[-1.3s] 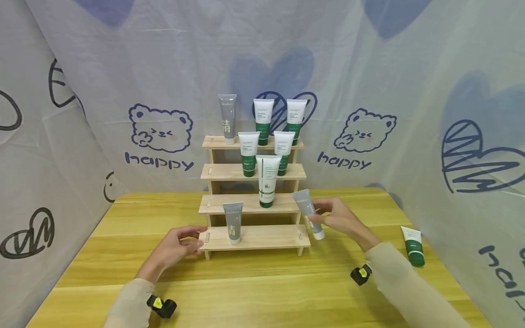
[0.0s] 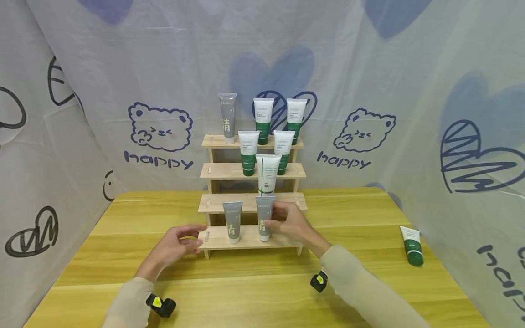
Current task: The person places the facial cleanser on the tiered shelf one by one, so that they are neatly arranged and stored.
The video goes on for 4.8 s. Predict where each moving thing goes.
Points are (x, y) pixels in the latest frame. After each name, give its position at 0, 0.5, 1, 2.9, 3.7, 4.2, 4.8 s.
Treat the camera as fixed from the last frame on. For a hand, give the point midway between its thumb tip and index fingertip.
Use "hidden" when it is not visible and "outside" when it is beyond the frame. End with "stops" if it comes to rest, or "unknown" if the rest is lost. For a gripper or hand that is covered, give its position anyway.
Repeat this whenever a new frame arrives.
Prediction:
white and green cleanser tube: (413, 245) (413, 245) (413, 245) (413, 245) (392, 230) (368, 216) (334, 206)
right hand: (262, 212) (260, 214) (262, 218) (409, 245) (387, 230) (364, 215) (332, 208)

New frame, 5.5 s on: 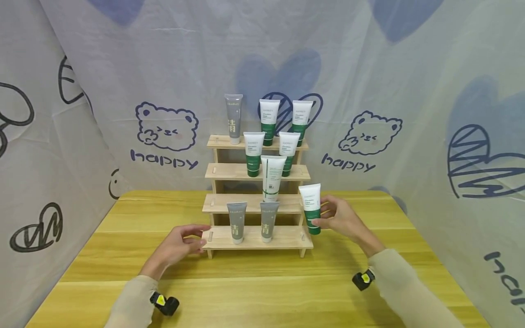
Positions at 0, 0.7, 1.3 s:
white and green cleanser tube: (312, 209) (297, 216) (296, 220)
right hand: (309, 211) (295, 217) (292, 219)

